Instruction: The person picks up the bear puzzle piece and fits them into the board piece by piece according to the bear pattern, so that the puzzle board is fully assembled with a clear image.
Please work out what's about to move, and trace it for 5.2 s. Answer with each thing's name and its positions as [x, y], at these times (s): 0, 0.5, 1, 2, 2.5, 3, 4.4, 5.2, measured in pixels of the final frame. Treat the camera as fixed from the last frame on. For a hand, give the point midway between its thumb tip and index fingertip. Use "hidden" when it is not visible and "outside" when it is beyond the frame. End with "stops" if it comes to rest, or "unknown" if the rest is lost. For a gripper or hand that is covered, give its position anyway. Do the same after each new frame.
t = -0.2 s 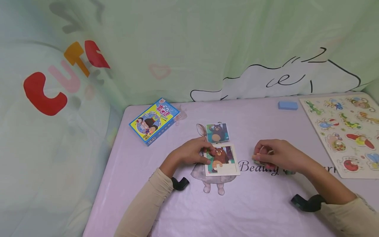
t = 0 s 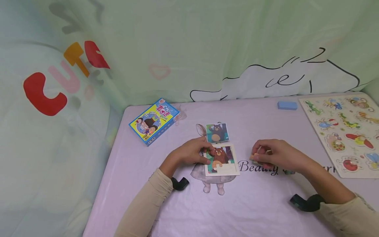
orange-brown bear belly puzzle piece: [253, 158] [241, 163] [230, 167] [219, 166] stops
left hand: [220, 158] [220, 159] [220, 158] [220, 159] [220, 158] [220, 159] [224, 162] [229, 161]
right hand: [261, 157] [253, 161] [243, 164] [234, 166] [233, 166] [234, 166] [235, 166] [244, 162]

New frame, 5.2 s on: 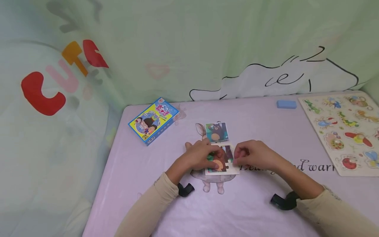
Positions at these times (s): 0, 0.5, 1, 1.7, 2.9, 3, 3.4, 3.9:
teal corner puzzle piece: [288, 168] [288, 168] [287, 166] [282, 160] [234, 165] [233, 165] stops
right hand: [244, 161] [281, 159] [290, 165] [288, 161] [243, 162] [241, 162] stops

